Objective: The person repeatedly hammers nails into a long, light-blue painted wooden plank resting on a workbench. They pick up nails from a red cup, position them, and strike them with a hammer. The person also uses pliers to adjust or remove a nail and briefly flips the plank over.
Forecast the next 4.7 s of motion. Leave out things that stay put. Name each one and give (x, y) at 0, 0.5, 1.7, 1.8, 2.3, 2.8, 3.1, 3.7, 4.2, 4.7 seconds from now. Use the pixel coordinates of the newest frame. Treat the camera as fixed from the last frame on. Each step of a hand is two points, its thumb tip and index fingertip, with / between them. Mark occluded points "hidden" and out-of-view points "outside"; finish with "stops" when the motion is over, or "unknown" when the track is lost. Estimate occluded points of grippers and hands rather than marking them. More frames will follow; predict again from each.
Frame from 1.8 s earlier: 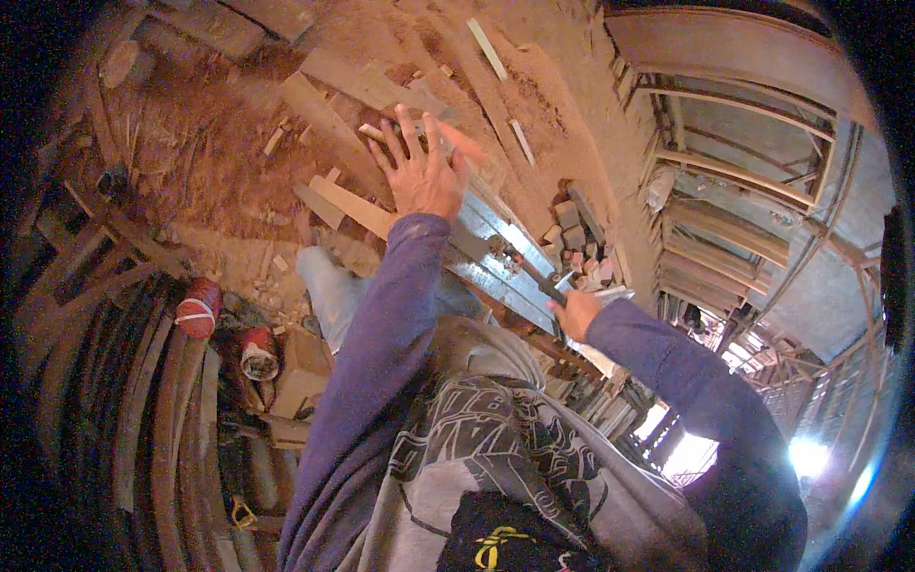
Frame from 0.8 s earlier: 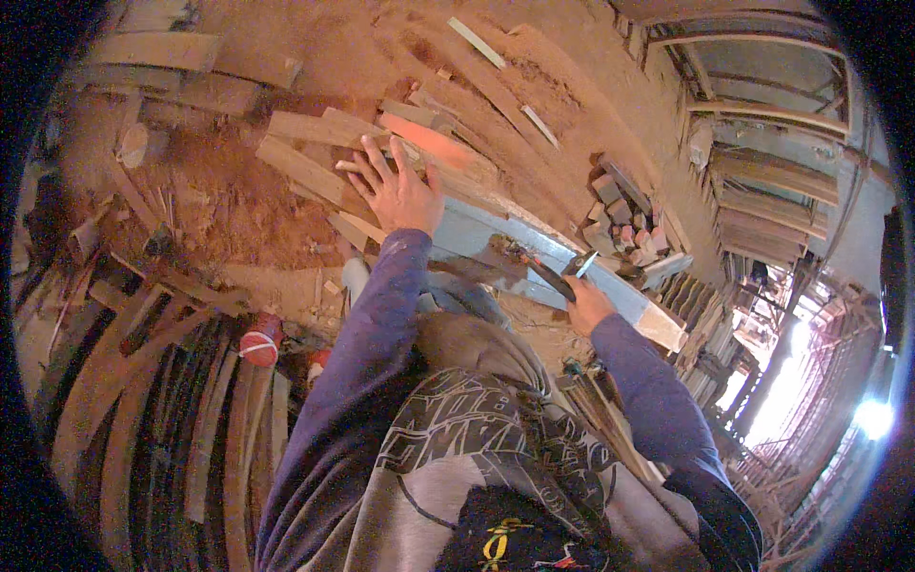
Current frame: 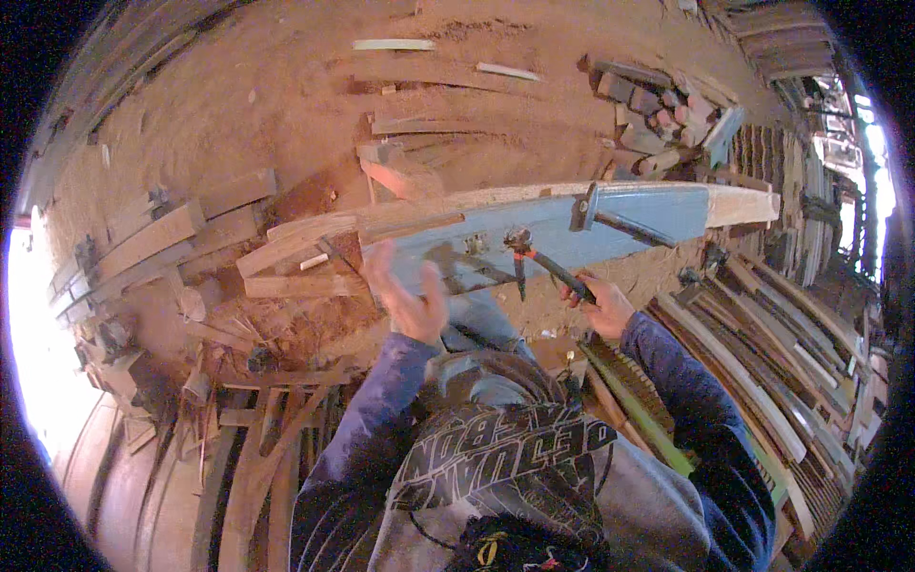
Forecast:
black pincers with orange bands: (535, 265) (532, 274) (504, 302) (506, 304) (490, 285) (470, 290) (467, 292) (468, 287) (457, 301) (454, 301)
left hand: (433, 267)/(392, 240) (519, 256)/(532, 258) (478, 262)/(504, 278) (476, 264)/(503, 283) (416, 218)/(396, 199) (426, 212)/(409, 180) (420, 218)/(403, 195) (480, 331)/(439, 299) (458, 339)/(444, 302) (451, 334)/(436, 301)
right hand: (586, 306)/(565, 294) (561, 348)/(555, 324) (517, 310)/(494, 325) (520, 304)/(498, 326) (472, 328)/(474, 340) (432, 338)/(439, 344) (429, 337)/(433, 342) (417, 339)/(420, 347) (395, 343)/(391, 342) (400, 320)/(398, 321)

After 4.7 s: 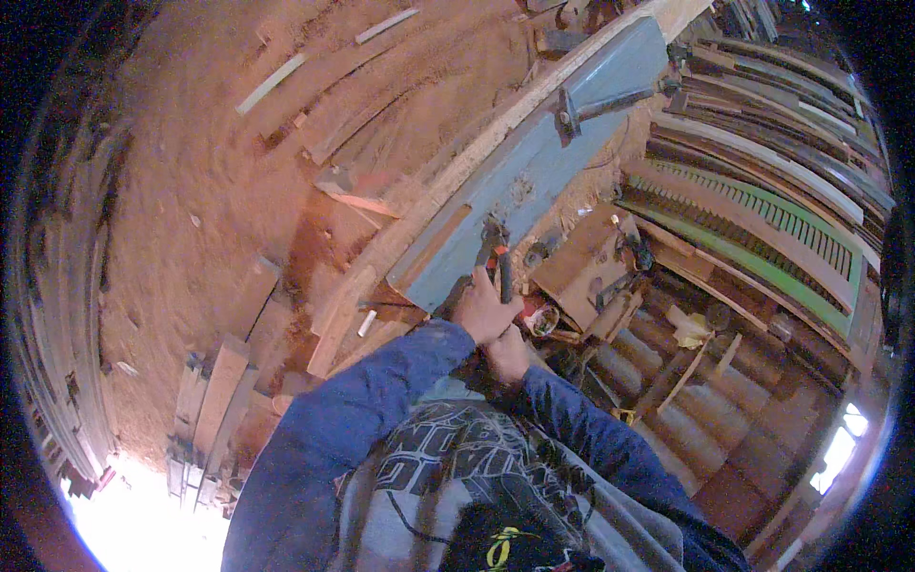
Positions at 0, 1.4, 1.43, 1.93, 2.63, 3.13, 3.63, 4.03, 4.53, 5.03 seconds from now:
black pincers with orange bands: (502, 270) (495, 283) (497, 283) (510, 285) (522, 257) (528, 254) (547, 256) (529, 247) (516, 257) (504, 268)
left hand: (518, 299)/(486, 278) (417, 209)/(394, 183) (419, 208)/(397, 182) (471, 209)/(476, 197) (509, 244)/(528, 268) (508, 227)/(531, 231) (518, 226)/(527, 241) (459, 248)/(448, 255) (429, 214)/(398, 190) (431, 215)/(404, 190)
right hand: (471, 320)/(469, 320) (495, 336)/(482, 301) (501, 339)/(486, 301) (533, 343)/(502, 306) (572, 285)/(531, 275) (567, 265)/(538, 267) (563, 240)/(547, 268) (529, 285)/(539, 292) (519, 310)/(524, 313) (496, 335)/(499, 324)

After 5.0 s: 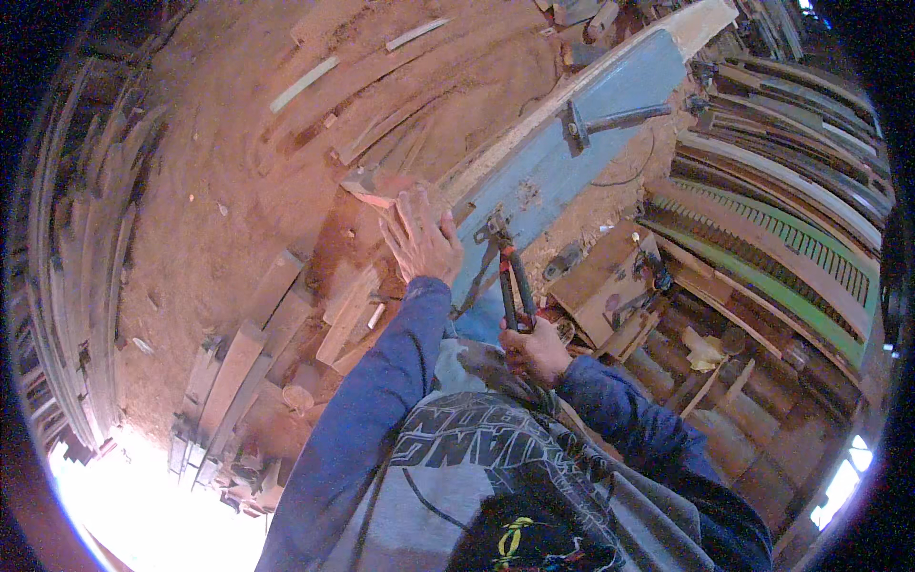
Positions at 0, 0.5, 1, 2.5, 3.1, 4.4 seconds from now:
black pincers with orange bands: (512, 273) (499, 273) (510, 270) (527, 192) (516, 192) (536, 264)
left hand: (445, 218)/(421, 192) (443, 212)/(420, 192) (443, 211)/(426, 199) (509, 225)/(487, 217) (512, 227)/(484, 221) (523, 257)/(522, 260)
right hand: (500, 337)/(504, 327) (487, 317)/(494, 307) (503, 318)/(504, 300) (587, 175)/(583, 168) (564, 173)/(571, 158) (594, 303)/(549, 288)

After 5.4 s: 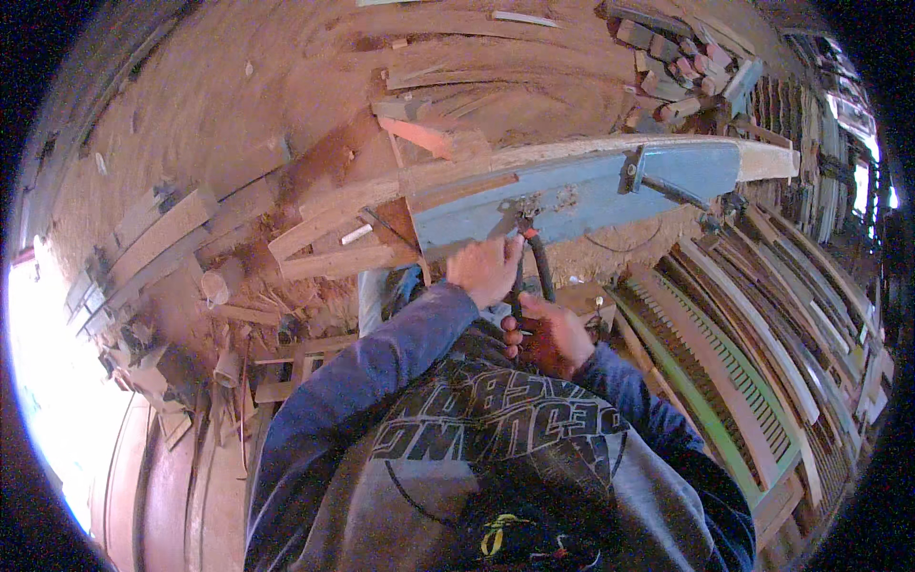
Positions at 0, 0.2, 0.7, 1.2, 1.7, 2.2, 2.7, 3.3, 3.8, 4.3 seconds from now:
black pincers with orange bands: (529, 262) (520, 263) (503, 261) (525, 274) (572, 247) (576, 228) (577, 207) (578, 196) (577, 189) (587, 207)
left hand: (515, 247)/(502, 250) (476, 201)/(462, 182) (480, 186)/(461, 157) (475, 183)/(458, 163) (532, 222)/(514, 187) (525, 214)/(512, 204) (526, 218)/(515, 198) (536, 216)/(518, 198) (539, 218)/(522, 198) (466, 180)/(439, 171)
right hand: (527, 292)/(507, 303) (494, 305)/(494, 316) (466, 286)/(463, 295) (515, 317)/(504, 304) (590, 301)/(577, 271) (622, 271)/(606, 246) (635, 232)/(611, 218) (619, 206)/(611, 205) (607, 206)/(607, 200) (613, 240)/(626, 222)

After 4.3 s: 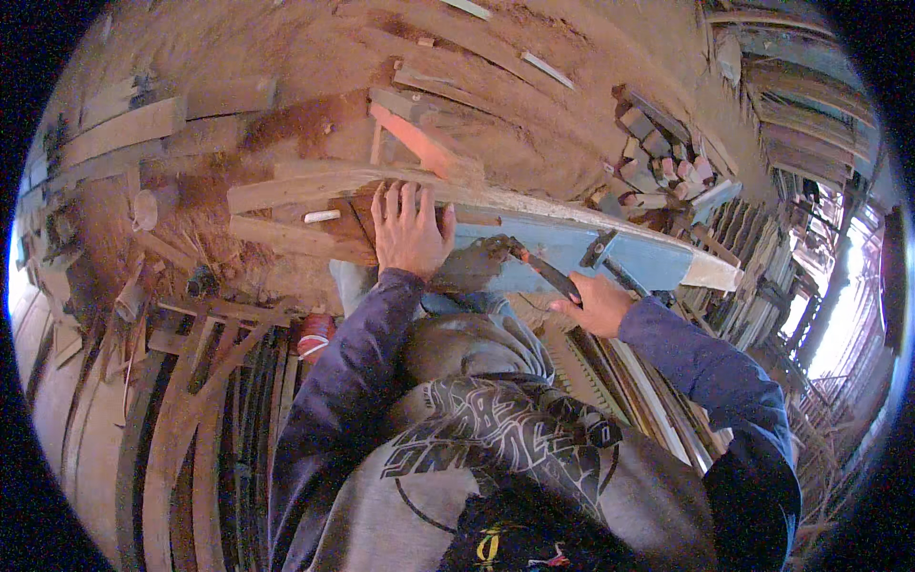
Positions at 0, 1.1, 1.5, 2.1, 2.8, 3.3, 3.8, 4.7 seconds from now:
black pincers with orange bands: (543, 269) (540, 262) (521, 262) (521, 258) (520, 255) (527, 251) (569, 202) (577, 198)
left hand: (447, 207)/(425, 189) (451, 209)/(436, 183) (486, 238)/(480, 199) (475, 231)/(465, 197) (455, 229)/(456, 205) (443, 219)/(440, 211) (335, 313)/(333, 313) (420, 380)/(425, 377)
right hand: (557, 305)/(572, 293) (535, 304)/(541, 294) (520, 303)/(523, 296) (520, 291)/(523, 284) (521, 290)/(523, 285) (530, 286)/(532, 281) (560, 222)/(566, 214) (567, 190)/(560, 196)

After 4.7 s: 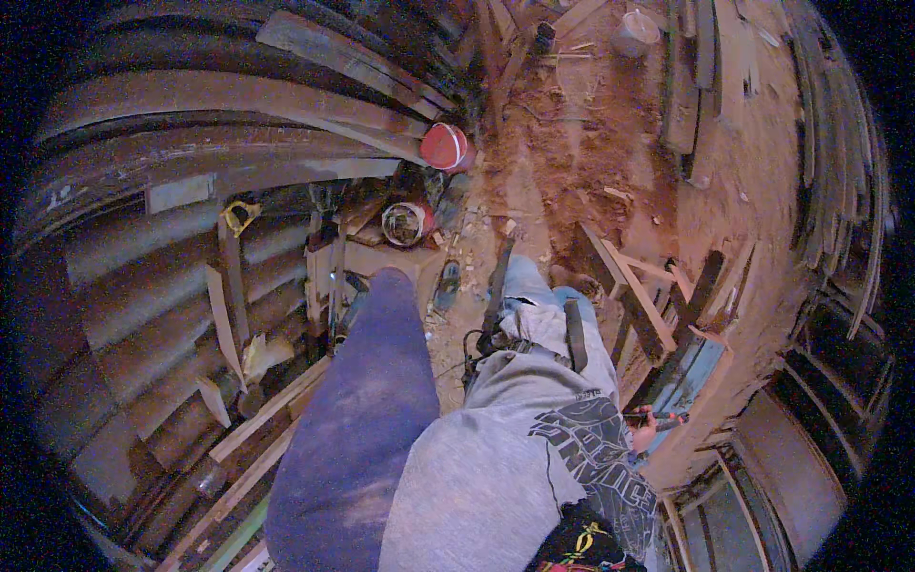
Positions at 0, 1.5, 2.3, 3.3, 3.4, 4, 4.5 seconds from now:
black pincers with orange bands: (658, 422) (747, 232) stops
dark-handled metal hammer: hidden (626, 460) (690, 427) (677, 428) (680, 424) (702, 428) (693, 437)
left hand: (404, 261)/(404, 267) (747, 259)/(753, 230) (721, 370)/(723, 362) (732, 362)/(729, 352) (735, 358)/(730, 348) (723, 372)/(728, 373) (719, 379)/(720, 381)
right hand: (650, 412)/(645, 408) (614, 471)/(619, 483) (664, 412)/(662, 396) (670, 397)/(668, 383) (672, 395)/(670, 381) (684, 403)/(682, 388) (677, 417)/(676, 404)

